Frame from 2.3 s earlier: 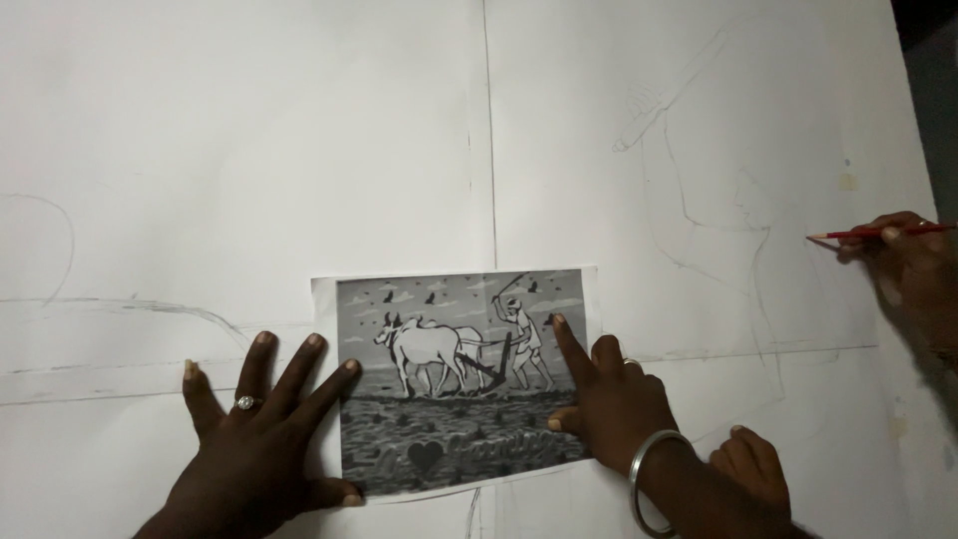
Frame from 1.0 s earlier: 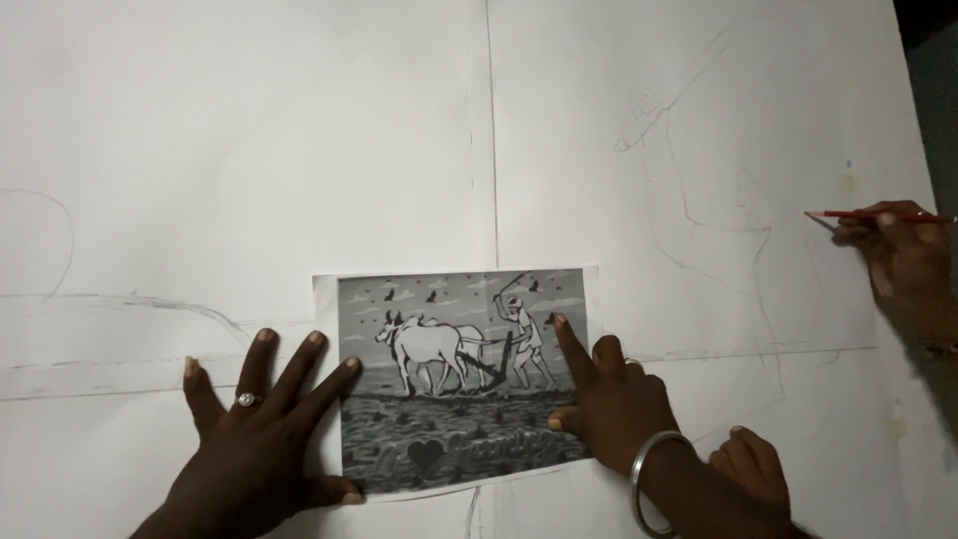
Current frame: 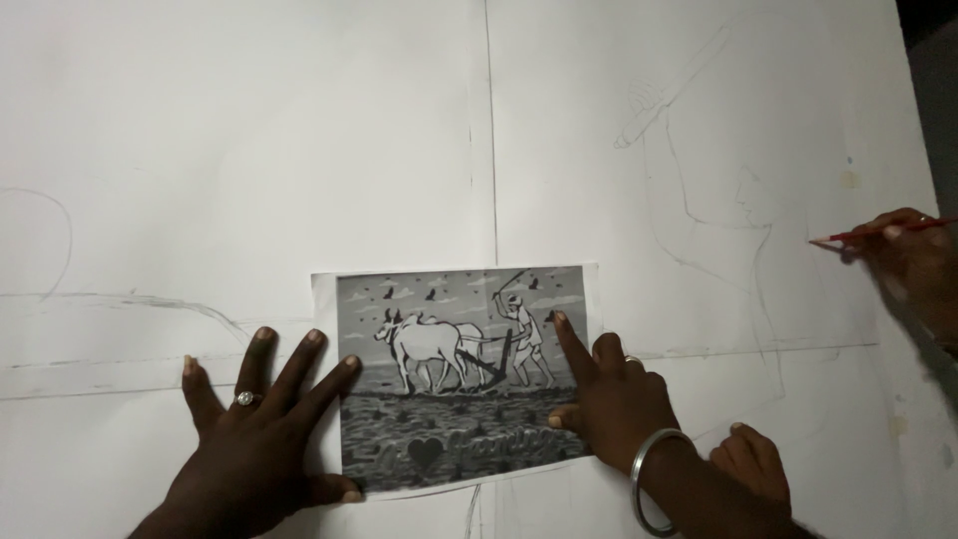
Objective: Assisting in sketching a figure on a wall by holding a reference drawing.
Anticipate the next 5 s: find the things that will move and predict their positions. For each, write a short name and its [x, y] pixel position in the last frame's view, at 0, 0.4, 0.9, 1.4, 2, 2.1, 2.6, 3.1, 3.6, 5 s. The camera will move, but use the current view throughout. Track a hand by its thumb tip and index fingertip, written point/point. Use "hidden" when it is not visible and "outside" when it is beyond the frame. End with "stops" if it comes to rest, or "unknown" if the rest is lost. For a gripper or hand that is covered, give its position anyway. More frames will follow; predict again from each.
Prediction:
left hand: [359, 500]/[349, 369] [359, 487]/[351, 363] [372, 452]/[352, 356] [359, 437]/[339, 355] [358, 428]/[337, 348] stops

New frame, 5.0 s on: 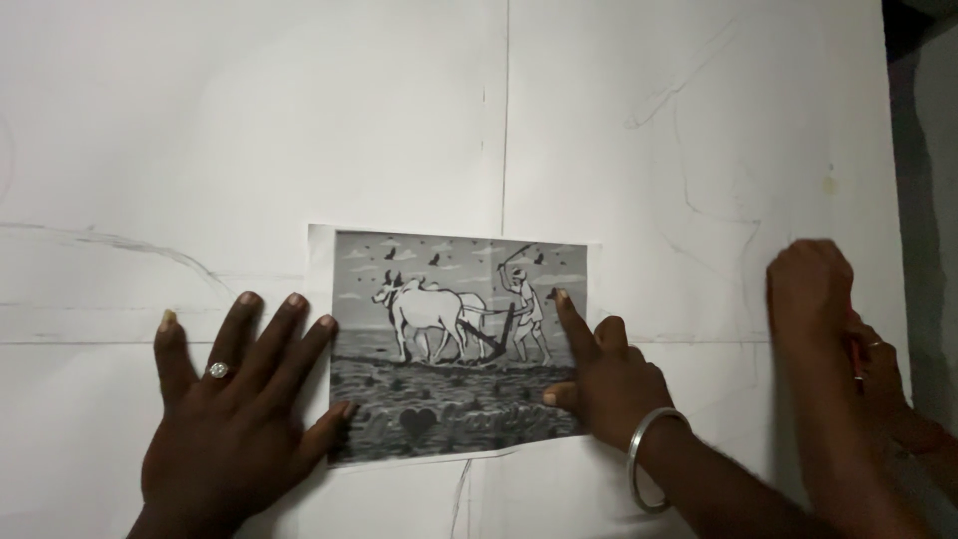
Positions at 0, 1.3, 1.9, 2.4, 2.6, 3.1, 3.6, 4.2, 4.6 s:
printed drawing of farmer and oxen: [457, 344] [432, 351] [445, 352] [447, 348] [451, 353] [447, 356] [443, 357] stops
left hand: [346, 408]/[323, 321] [314, 417]/[294, 338] [334, 422]/[315, 319] [336, 417]/[315, 319] [353, 409]/[314, 316] [497, 422]/[495, 350] [500, 385]/[483, 313] [494, 374]/[482, 305] [488, 369]/[478, 306]
right hand: [544, 401]/[562, 294] [532, 400]/[549, 290] [538, 404]/[555, 295] [541, 402]/[554, 295] [539, 403]/[554, 294] [542, 406]/[556, 295] [537, 411]/[553, 301] [677, 403]/[680, 413] [679, 397]/[679, 407]

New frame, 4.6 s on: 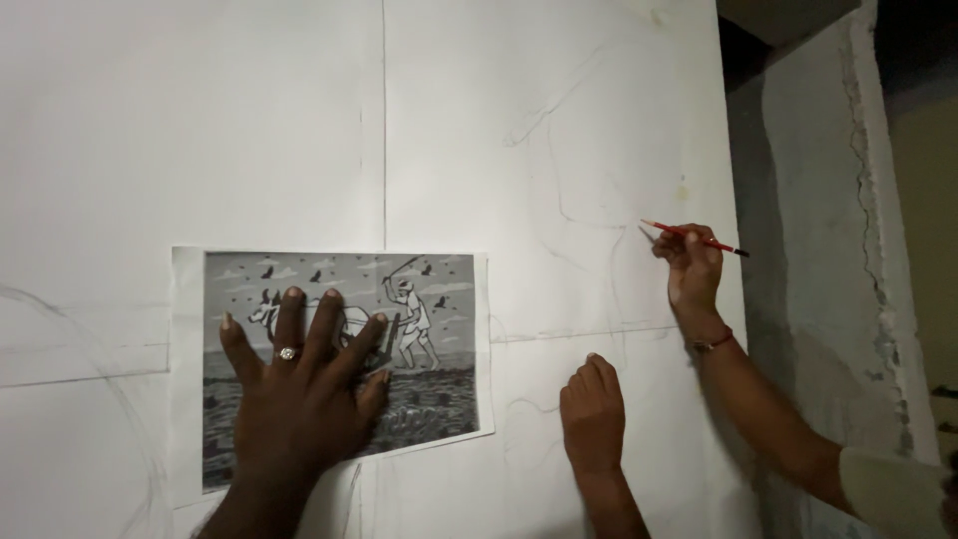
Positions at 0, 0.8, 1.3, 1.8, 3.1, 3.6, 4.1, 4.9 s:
left hand: [386, 377]/[375, 316] [381, 380]/[370, 320] [380, 378]/[368, 317] [383, 383]/[368, 317] [391, 392]/[370, 321] [398, 407]/[375, 324] [397, 399]/[375, 325] [393, 385]/[376, 323]
right hand: [574, 384]/[574, 393] [572, 379]/[570, 387] [566, 377]/[565, 368] [568, 382]/[566, 384] [572, 380]/[571, 385] [569, 383]/[570, 387] [570, 380]/[569, 370] [574, 378]/[573, 368]

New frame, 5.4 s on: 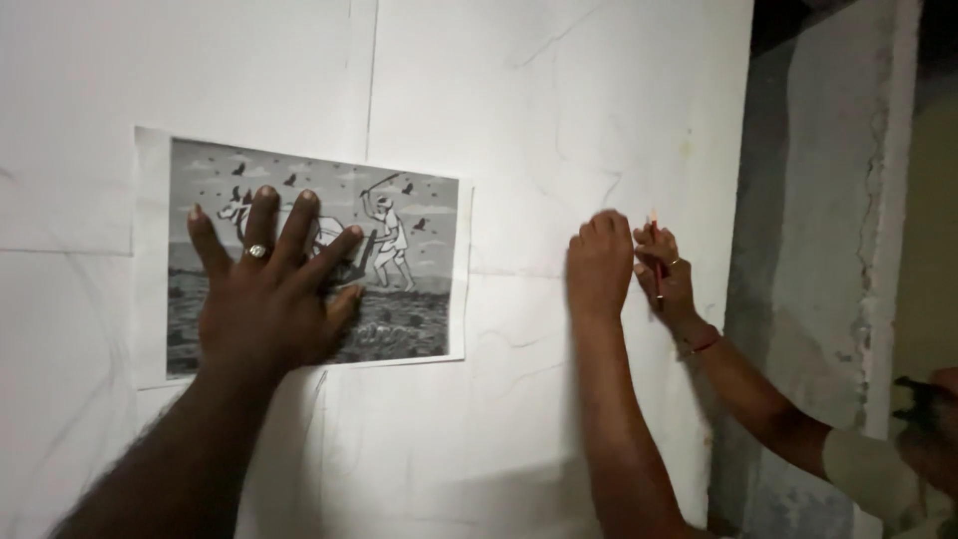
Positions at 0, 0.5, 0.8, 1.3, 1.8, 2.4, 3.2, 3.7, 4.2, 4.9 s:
printed drawing of farmer and oxen: [310, 259] [306, 259] [307, 255] [309, 261] [309, 258] [306, 263] [307, 260] [321, 268] [323, 275] [330, 274]
left hand: [362, 292]/[353, 227] [359, 291]/[349, 223] [358, 287]/[348, 221] [362, 290]/[351, 223] [360, 288]/[349, 219] [359, 292]/[347, 226] [363, 292]/[352, 225] [371, 294]/[359, 224] [371, 310]/[362, 231] [376, 306]/[363, 226]
right hand: [588, 234]/[589, 223] [586, 230]/[583, 230] [599, 272]/[595, 277] [584, 225]/[580, 225] [602, 193]/[595, 198] [587, 290]/[586, 299] [555, 298]/[553, 288] [597, 299]/[593, 294] [631, 332]/[639, 307] [664, 308]/[670, 279]

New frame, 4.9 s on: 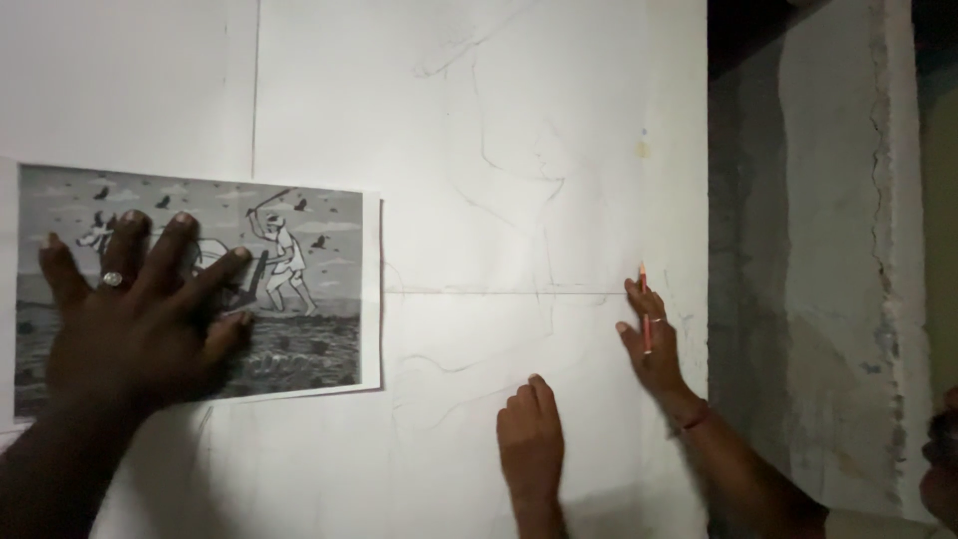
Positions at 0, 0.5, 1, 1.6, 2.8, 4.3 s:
printed drawing of farmer and oxen: [192, 292] [193, 290] [180, 294] [168, 295] [180, 286] [178, 294]
right hand: [625, 319]/[629, 287] [622, 319]/[631, 286] [632, 333]/[634, 304] [649, 313]/[642, 308] [641, 343]/[636, 341] [615, 367]/[607, 365]

